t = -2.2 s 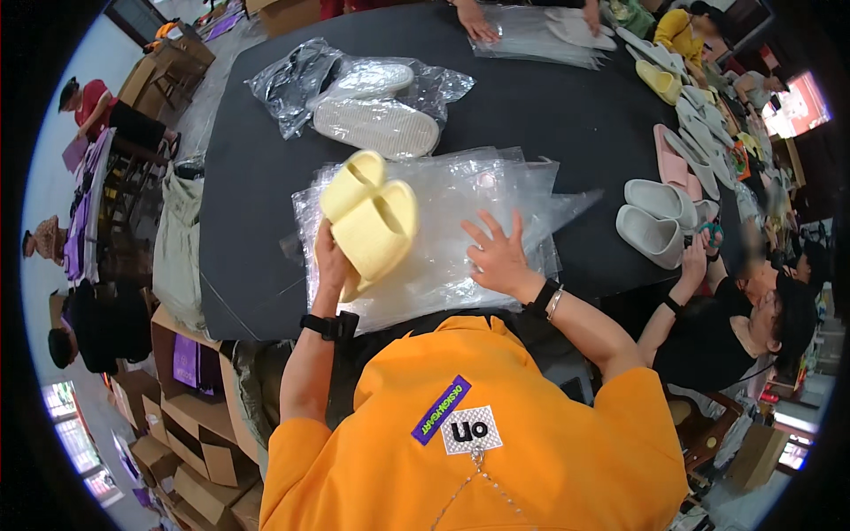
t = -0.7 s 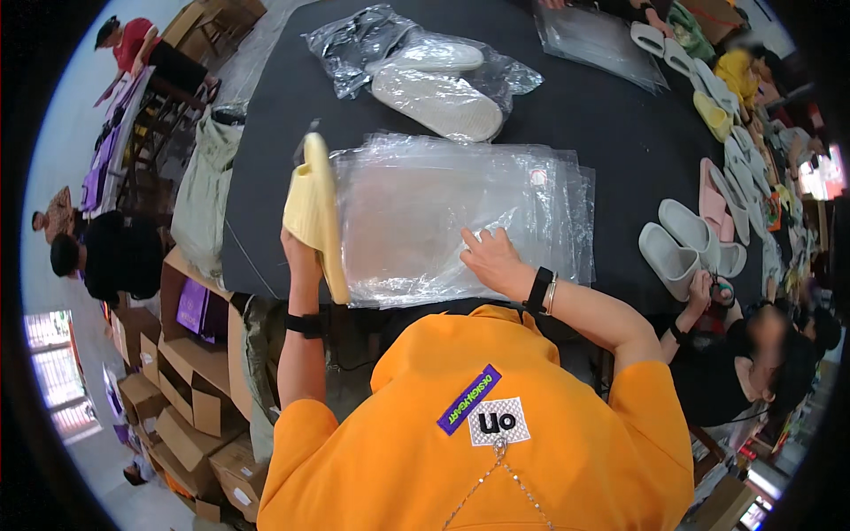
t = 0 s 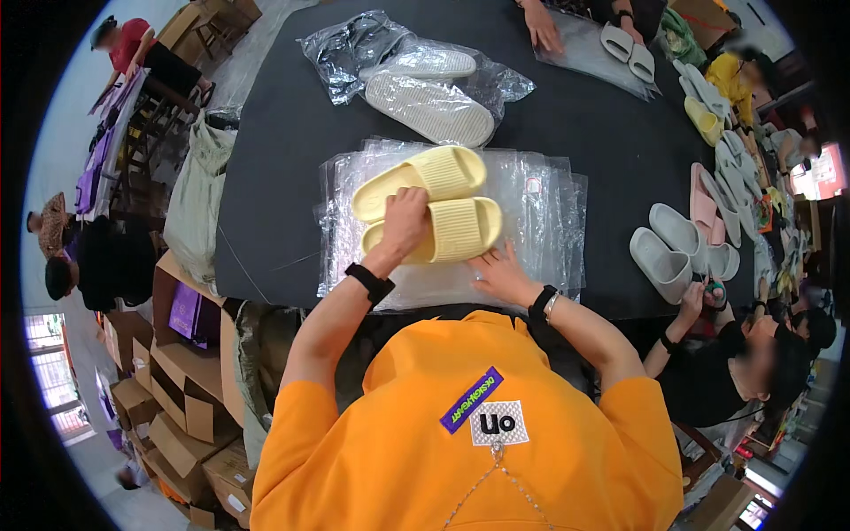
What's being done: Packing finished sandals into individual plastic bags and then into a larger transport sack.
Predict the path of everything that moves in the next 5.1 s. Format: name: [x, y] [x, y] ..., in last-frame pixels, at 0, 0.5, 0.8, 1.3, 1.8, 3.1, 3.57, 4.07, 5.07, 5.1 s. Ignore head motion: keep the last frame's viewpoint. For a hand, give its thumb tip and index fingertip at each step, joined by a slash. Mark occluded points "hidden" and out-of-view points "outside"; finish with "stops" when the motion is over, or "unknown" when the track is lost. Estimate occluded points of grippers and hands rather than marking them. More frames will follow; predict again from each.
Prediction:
pair of yellow sandals: [430, 206] [446, 221] [438, 216] stops
green woven sack: [263, 361] [263, 361] [263, 361] [258, 437] [268, 408] [272, 399] [286, 396] [295, 400] [304, 404] [303, 404]
left hand: [424, 212]/[424, 204] [439, 234]/[445, 211] [354, 254]/[334, 241] [322, 330]/[299, 322] [295, 420]/[293, 417] [304, 413]/[301, 407] [313, 414]/[309, 409] [299, 440]/[293, 432] stops
right hand: [476, 283]/[469, 260] [506, 294]/[504, 279] [508, 291]/[509, 286] [480, 275]/[475, 270] [424, 273]/[419, 266] [378, 319]/[367, 318] [379, 317]/[373, 318] [387, 309]/[384, 312] [386, 303]/[373, 314] [386, 303]/[373, 314]

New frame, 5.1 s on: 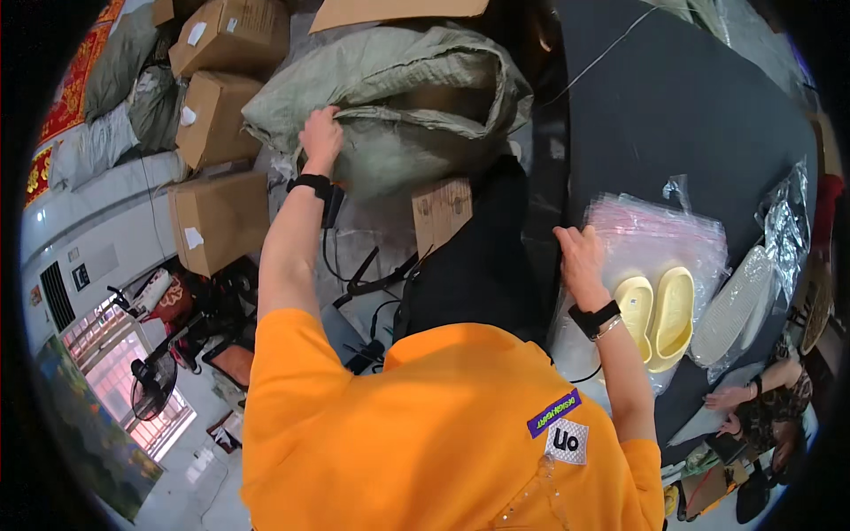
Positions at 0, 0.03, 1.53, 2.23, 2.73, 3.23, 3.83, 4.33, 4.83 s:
green woven sack: [389, 106] [390, 107] [412, 117] [412, 117] [412, 117] [412, 117] [412, 117] [404, 99] [419, 87]
small brown cardboard box: [442, 212] [442, 212] [446, 231] [490, 236] [496, 224] [530, 177] [533, 159] [540, 141] [540, 141]
left hand: [332, 121]/[335, 105] [334, 119]/[337, 101] [416, 194]/[398, 203] [475, 199]/[456, 202] [463, 176]/[466, 183] [488, 169]/[499, 174] [441, 133]/[435, 136] [431, 163]/[437, 149] [411, 125]/[434, 90]
right hand: [568, 248]/[556, 232] [568, 248]/[556, 231] [568, 212]/[573, 176] [569, 211]/[572, 174] [570, 212]/[573, 175] [566, 212]/[573, 175] [569, 213]/[573, 179] [571, 219]/[575, 183] [569, 220]/[575, 185]

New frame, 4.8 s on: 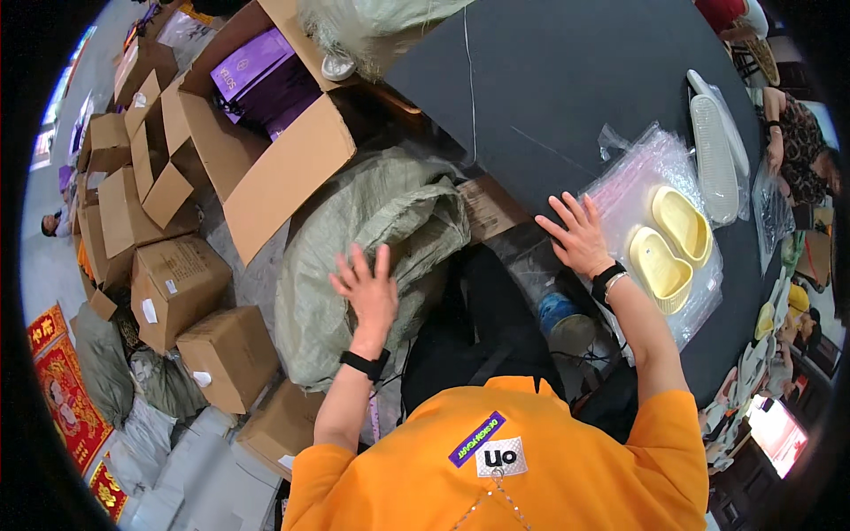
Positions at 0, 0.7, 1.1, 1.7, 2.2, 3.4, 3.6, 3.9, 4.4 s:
green woven sack: [369, 252] [364, 263] [365, 265] [349, 282] [349, 294] [355, 265] [337, 297] [315, 342] [271, 401]
left hand: [390, 282]/[383, 248] [415, 318]/[395, 279] [393, 319]/[388, 304] [334, 311]/[327, 298] [257, 290]/[237, 269] [338, 321]/[338, 311] [307, 357]/[302, 340] [283, 445]/[276, 433] [241, 501]/[239, 495]
right hand: [556, 243]/[539, 218] [555, 240]/[538, 217] [548, 254]/[537, 221] [399, 343]/[355, 297] [440, 329]/[418, 321] [398, 295]/[390, 284] [367, 357]/[354, 348] [320, 450]/[301, 433] [256, 462]/[244, 457]

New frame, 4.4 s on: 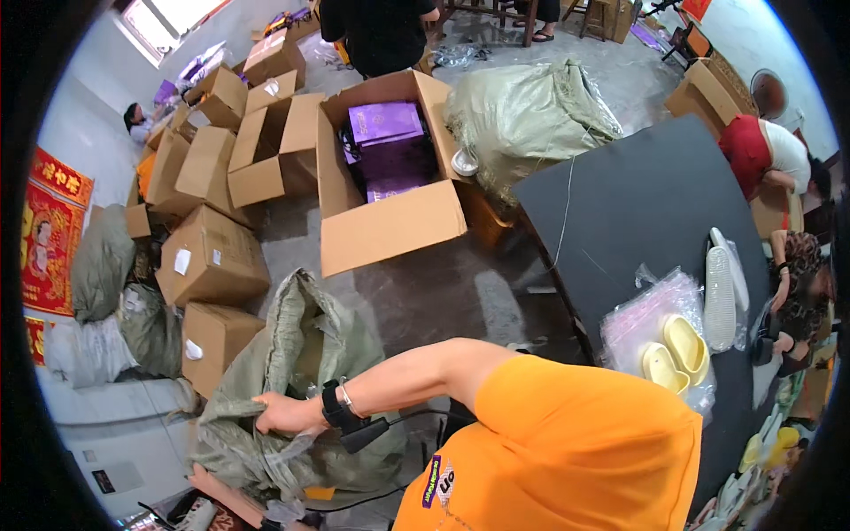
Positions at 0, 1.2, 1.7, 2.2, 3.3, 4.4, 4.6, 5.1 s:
green woven sack: [299, 392] [742, 205] [676, 155] [681, 158] [667, 141] [681, 174] [693, 180] [713, 185]
left hand: [195, 464]/[194, 458] [774, 162]/[777, 155] [439, 52]/[424, 54] [472, 39]/[486, 47] [507, 34]/[511, 39] [564, 92]/[565, 76] [569, 100]/[573, 88] [642, 73]/[644, 56]
right hand: [262, 430]/[248, 421] [791, 272]/[791, 262] [757, 312]/[756, 303] [750, 316]/[749, 308] [726, 220]/[722, 217] [751, 247]/[768, 254] [760, 267]/[770, 274] [755, 260]/[751, 254]

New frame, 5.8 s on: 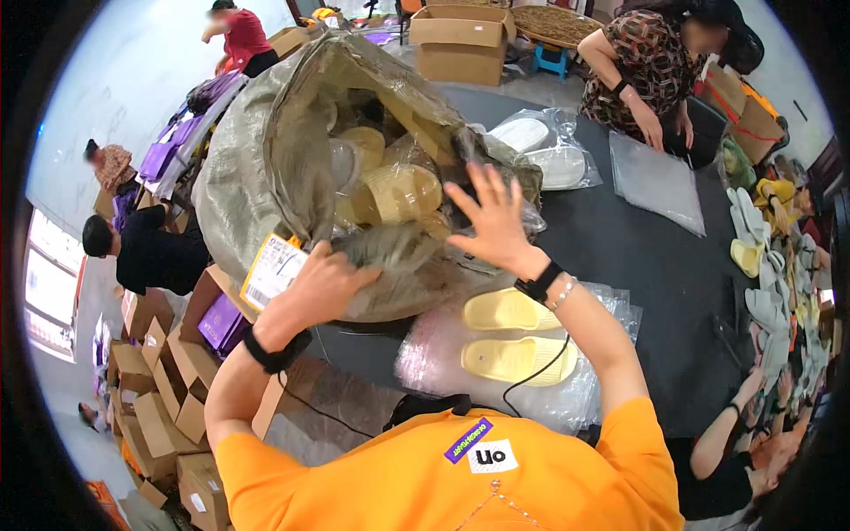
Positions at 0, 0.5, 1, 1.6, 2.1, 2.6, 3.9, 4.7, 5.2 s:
green woven sack: [352, 186] [375, 195] [374, 189] [381, 175] [401, 178] [409, 183] [365, 196] [388, 194] [383, 199]
left hand: [347, 298]/[370, 275] [326, 321]/[321, 301] [369, 299]/[361, 253] [373, 299]/[373, 281] [339, 203]/[308, 168] [370, 228]/[372, 204] [315, 200]/[303, 184] [397, 207]/[372, 174] [395, 216]/[369, 185]
right hand: [456, 238]/[452, 186] [456, 187]/[456, 151] [458, 137]/[462, 106] [464, 123]/[466, 111] [503, 108]/[507, 104] [539, 151]/[541, 146] [487, 246]/[490, 223] [494, 274]/[501, 248] [538, 279]/[537, 268]

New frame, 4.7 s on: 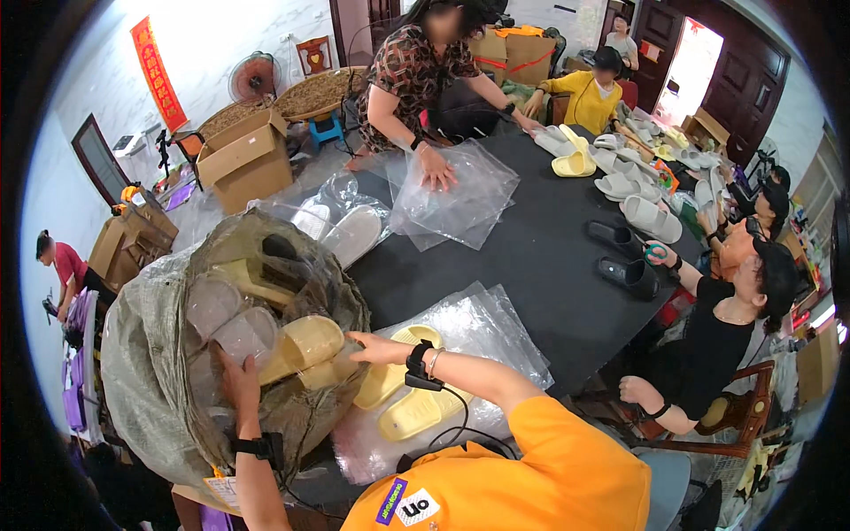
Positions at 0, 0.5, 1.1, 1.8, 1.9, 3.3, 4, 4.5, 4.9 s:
right hand: [351, 359]/[345, 334] [389, 336]/[384, 327] [506, 348]/[520, 328] [528, 364]/[538, 353] [527, 363]/[537, 352] unknown

